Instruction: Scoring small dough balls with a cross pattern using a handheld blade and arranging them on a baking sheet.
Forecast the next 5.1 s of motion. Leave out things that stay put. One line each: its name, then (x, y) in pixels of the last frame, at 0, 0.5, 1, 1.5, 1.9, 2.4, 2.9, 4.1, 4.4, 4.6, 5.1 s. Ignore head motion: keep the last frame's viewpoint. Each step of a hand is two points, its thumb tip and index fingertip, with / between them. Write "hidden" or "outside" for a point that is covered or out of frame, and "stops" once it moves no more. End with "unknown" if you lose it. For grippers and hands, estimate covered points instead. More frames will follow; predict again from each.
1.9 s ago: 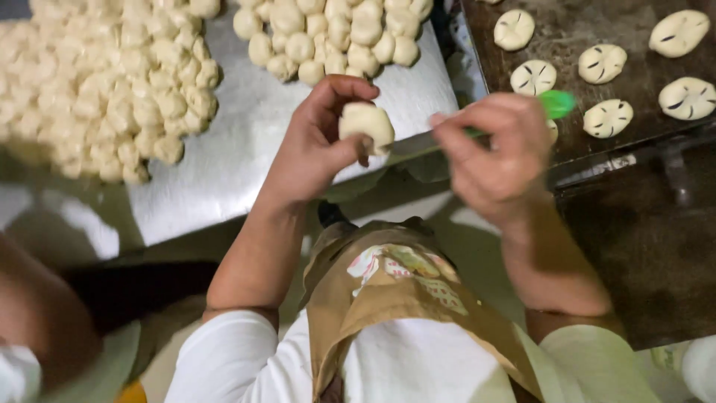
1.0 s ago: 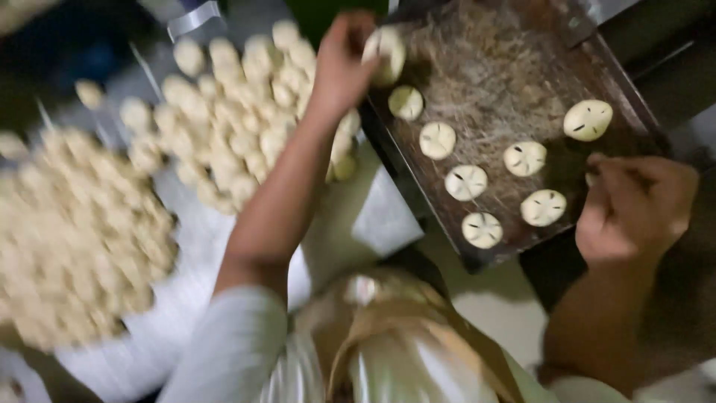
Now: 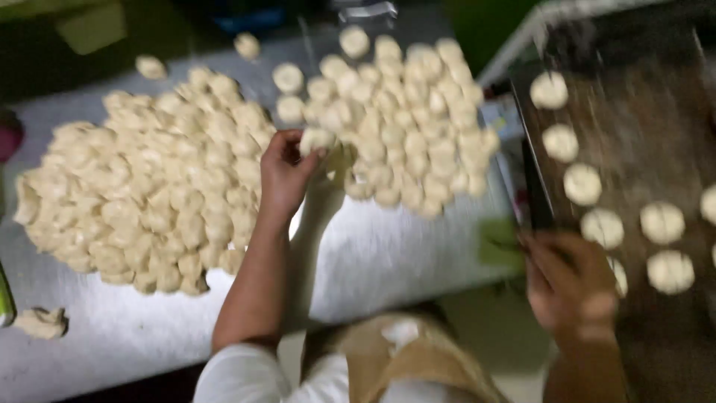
green-handled knife: (517, 245) (617, 337) outside (677, 396) (655, 300) outside hidden outside outside outside outside
dough ball: (317, 141) (512, 304) outside outside (596, 296) (613, 81) (602, 79) stops
dough ball: (291, 109) (291, 109) (291, 109) (291, 109) (291, 109) (291, 109) (288, 104) outside outside outside (619, 315)
left hand: (321, 151)/(310, 142) (491, 293)/(480, 251) outside/(605, 376) (579, 378)/(583, 331) (561, 294)/(571, 249) (590, 79)/(580, 45) (287, 81)/(258, 72) outside/(611, 363) outside outside/(660, 385) (617, 319)/(613, 278)
right hand: (537, 252)/(529, 241) (588, 324)/(580, 320) outside (651, 375)/(643, 379) (615, 280)/(626, 286) outside (702, 219)/(693, 204) outside outside outside (696, 312)/(688, 316)

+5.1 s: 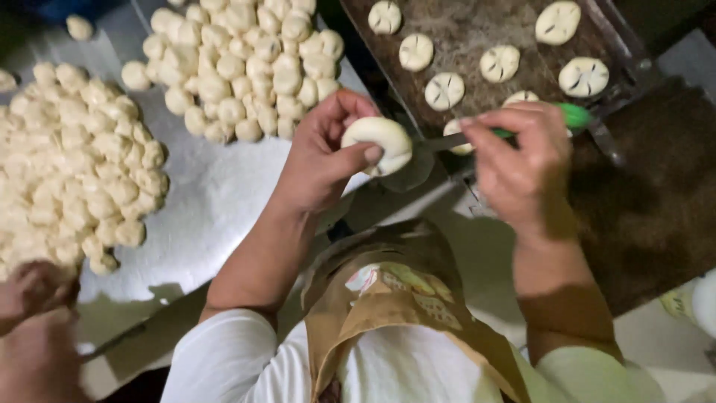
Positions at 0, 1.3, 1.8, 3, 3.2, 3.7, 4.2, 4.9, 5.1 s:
green-handled knife: (498, 131) hidden (359, 106) (415, 102) (334, 106) (473, 102) (581, 57) (341, 120) (321, 143)
dough ball: (377, 144) hidden (474, 20) stops
dough ball: hidden hidden (176, 76) (276, 153) (233, 155) (285, 120) outside stops
dough ball: hidden hidden hidden (190, 114) (190, 114) (190, 114) (190, 114) (175, 130) (130, 155)
left hand: (382, 151)/(375, 114) (193, 106)/(196, 112) (172, 85)/(164, 72) (286, 156)/(272, 125) (242, 162)/(212, 119) (287, 130)/(289, 101) outside (215, 139)/(198, 133) (185, 156)/(180, 139)
right hand: (472, 122)/(467, 129) (490, 97)/(481, 109) (349, 108)/(331, 98) (385, 99)/(373, 108) (314, 112)/(305, 106) (439, 95)/(435, 94) (613, 58)/(596, 43) (348, 124)/(336, 114) (308, 141)/(303, 142)

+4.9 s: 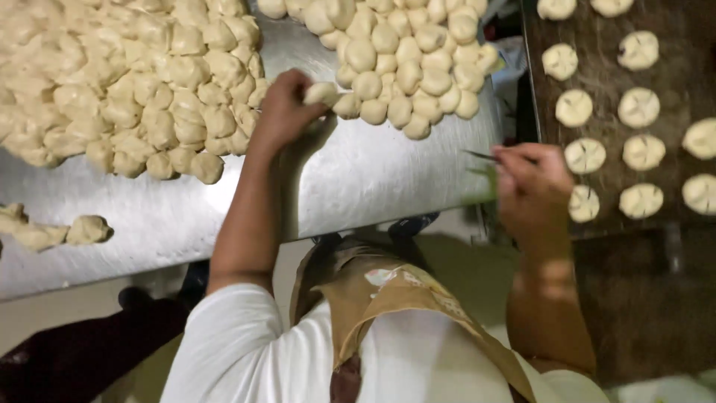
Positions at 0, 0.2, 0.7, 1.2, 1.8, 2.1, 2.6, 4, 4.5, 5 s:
green-handled knife: (498, 159) (481, 178) (600, 312) (638, 355) (663, 302) (680, 258) outside (516, 258) (659, 371) (675, 369)
dough ball: (320, 95) (313, 125) (513, 307) outside (627, 327) (638, 260) (707, 100) hidden hidden hidden
dough ball: hidden hidden hidden hidden hidden hidden hidden (437, 195) (563, 336) (559, 339)
left hand: (326, 108)/(309, 94) (320, 128)/(316, 105) (475, 252)/(485, 217) (582, 365)/(584, 319) (556, 279)/(569, 248) (566, 232)/(572, 202) (665, 89)/(657, 79) (432, 211)/(433, 175) (565, 346)/(562, 313) (560, 350)/(579, 323)
right hand: (505, 166)/(496, 151) (465, 169)/(460, 168) (567, 290)/(564, 285) (612, 337)/(623, 345) (609, 283)/(621, 286) (649, 243)/(653, 239) outside (496, 244)/(489, 240) (641, 360)/(631, 356) (656, 352)/(651, 350)

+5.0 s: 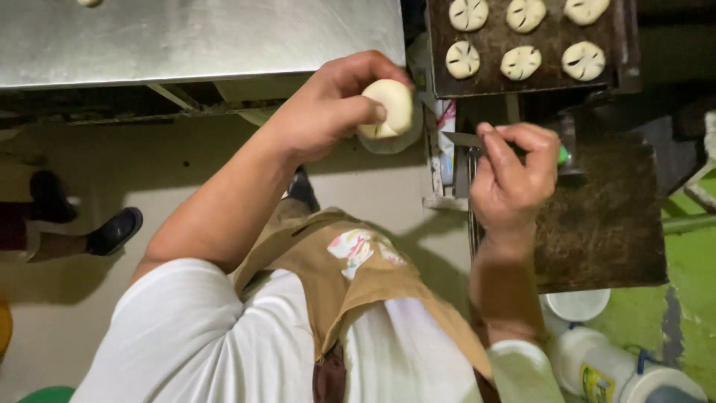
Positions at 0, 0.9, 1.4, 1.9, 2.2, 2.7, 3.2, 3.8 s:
green-handled knife: (503, 147) (589, 20) (509, 7) outside outside (450, 48) (534, 130) outside
dough ball: (386, 109) outside outside outside outside hidden hidden hidden
dough ball: outside outside outside outside outside (382, 18) (378, 62) outside
left hand: (384, 117)/(406, 89) outside outside outside outside (372, 13)/outside (377, 65)/(394, 33) outside
right hand: (488, 134)/(479, 124) (569, 10)/(560, 4) (634, 63)/(640, 50) (458, 55)/(464, 28) outside (447, 41)/(428, 26) (519, 113)/(517, 108) outside

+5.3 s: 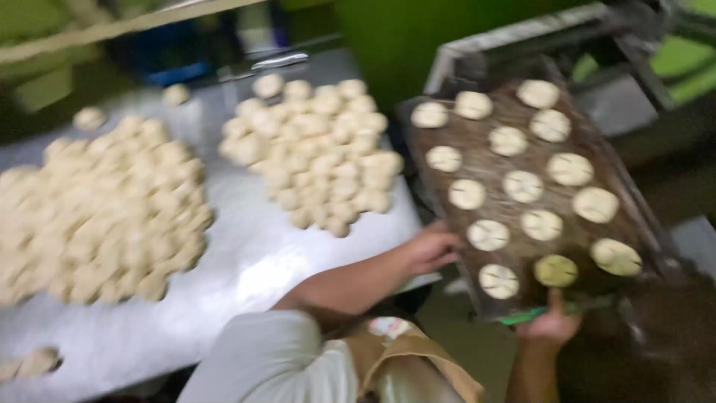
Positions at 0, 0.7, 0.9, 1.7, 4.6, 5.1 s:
green-handled knife: (543, 312) (516, 380) (456, 365) (212, 221) hidden hidden
dark baking sheet with scored dough: (526, 190) (359, 244) (242, 330) (0, 149) (92, 103) (92, 103)
dough ball: (522, 186) (364, 229) (234, 282) (26, 117) hidden hidden
dough ball: (508, 141) (329, 173) (182, 251) outside hidden hidden
dough ball: (569, 169) (420, 236) (279, 275) (70, 100) hidden hidden
dough ball: (549, 125) (412, 147) (256, 201) (65, 49) hidden hidden
dough ball: (538, 94) (395, 113) (276, 85) (13, 24) hidden hidden
tray of baked buns: hidden hidden hidden hidden (198, 116) (202, 6)
left hand: (465, 247)/(476, 228) (233, 347)/(260, 294) outside/(131, 389) outside (232, 201)/(226, 193) (226, 36)/(224, 42)
right hand: (549, 287)/(575, 276) (543, 365)/(522, 327) (454, 345)/(439, 318) (192, 213)/(197, 188) unknown

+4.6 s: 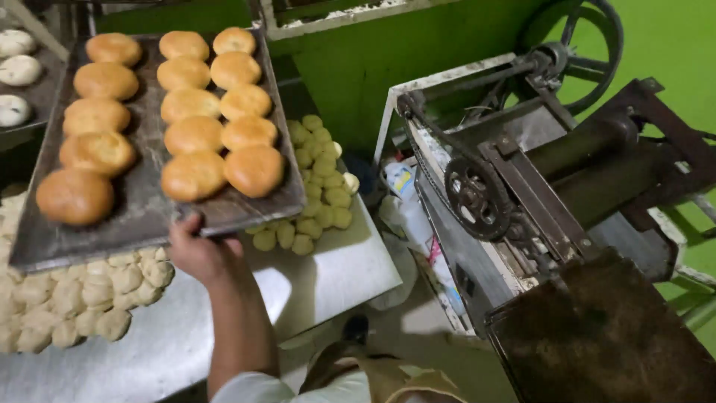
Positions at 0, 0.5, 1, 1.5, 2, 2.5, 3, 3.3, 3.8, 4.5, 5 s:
green-handled knife: hidden hidden hidden hidden hidden outside hidden hidden hidden (569, 315) hidden
tray of baked buns: (162, 140) (169, 48) hidden hidden hidden hidden hidden hidden hidden hidden hidden
empty dark baking sheet: (604, 341) (604, 341) (685, 376) (646, 368) (675, 395) (597, 354) (446, 219) (487, 189) (497, 192) (472, 194) (472, 194)
left hand: (196, 220)/(189, 213) (191, 73)/(189, 78) (514, 316)/(516, 299) (539, 326)/(522, 312) (603, 393)/(559, 360) outside/(495, 339) (404, 297)/(371, 240) (461, 272)/(424, 229) (484, 293)/(435, 244) (362, 203)/(361, 192) (267, 118)/(257, 118)

